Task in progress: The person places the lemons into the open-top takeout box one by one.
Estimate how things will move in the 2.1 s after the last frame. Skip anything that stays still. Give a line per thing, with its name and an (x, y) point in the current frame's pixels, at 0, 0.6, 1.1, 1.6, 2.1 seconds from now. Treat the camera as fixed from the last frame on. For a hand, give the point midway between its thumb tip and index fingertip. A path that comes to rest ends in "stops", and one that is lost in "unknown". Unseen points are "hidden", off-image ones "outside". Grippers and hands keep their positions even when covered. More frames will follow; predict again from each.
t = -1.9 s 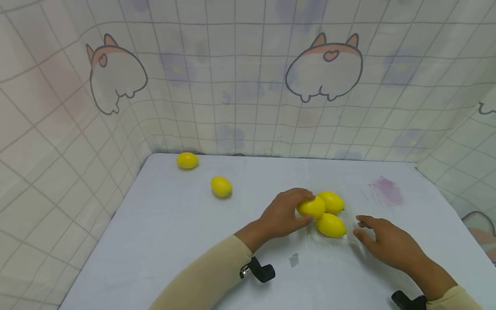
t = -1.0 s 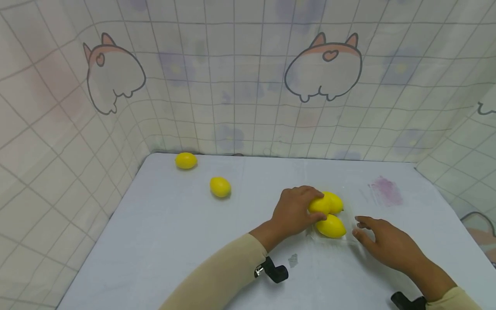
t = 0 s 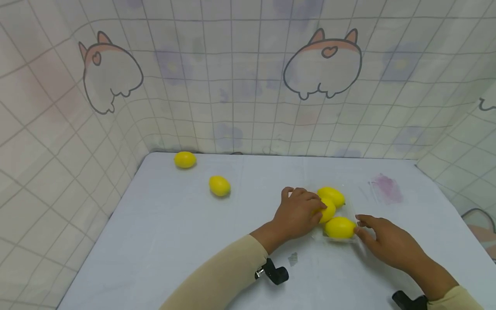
left hand: (319, 208) (309, 208) (276, 200) (241, 190) (223, 185)

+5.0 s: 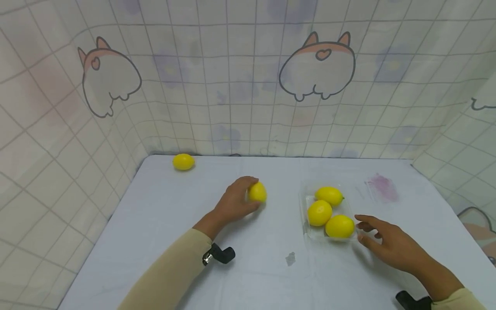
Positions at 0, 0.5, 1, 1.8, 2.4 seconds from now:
yellow lemon: (257, 193) (271, 194) (285, 194) (301, 192) hidden
left hand: (258, 190) (270, 191) (284, 190) (299, 188) unknown

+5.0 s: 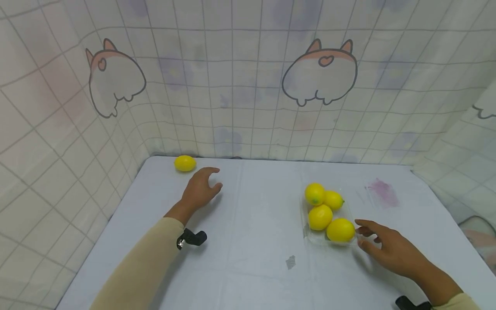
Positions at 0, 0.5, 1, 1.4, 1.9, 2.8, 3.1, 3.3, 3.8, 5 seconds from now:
yellow lemon: (184, 164) (184, 164) (184, 164) (184, 164) (185, 166) (186, 172) (189, 174) (195, 176) (216, 186) (272, 208)
left hand: (220, 176) (207, 172) (197, 170) (190, 168) (184, 168) (184, 172) (189, 172) (196, 175) (216, 185) (271, 206)

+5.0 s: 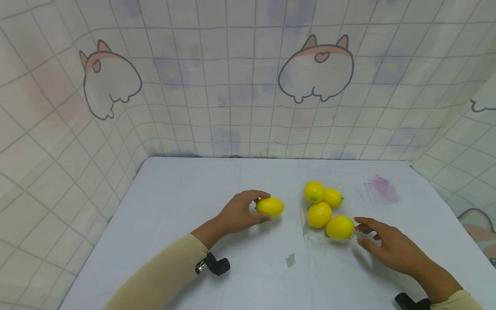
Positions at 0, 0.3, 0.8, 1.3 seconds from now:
yellow lemon: (270, 208) (284, 209) (302, 213) (316, 216)
left hand: (269, 205) (282, 207) (301, 211) (314, 214)

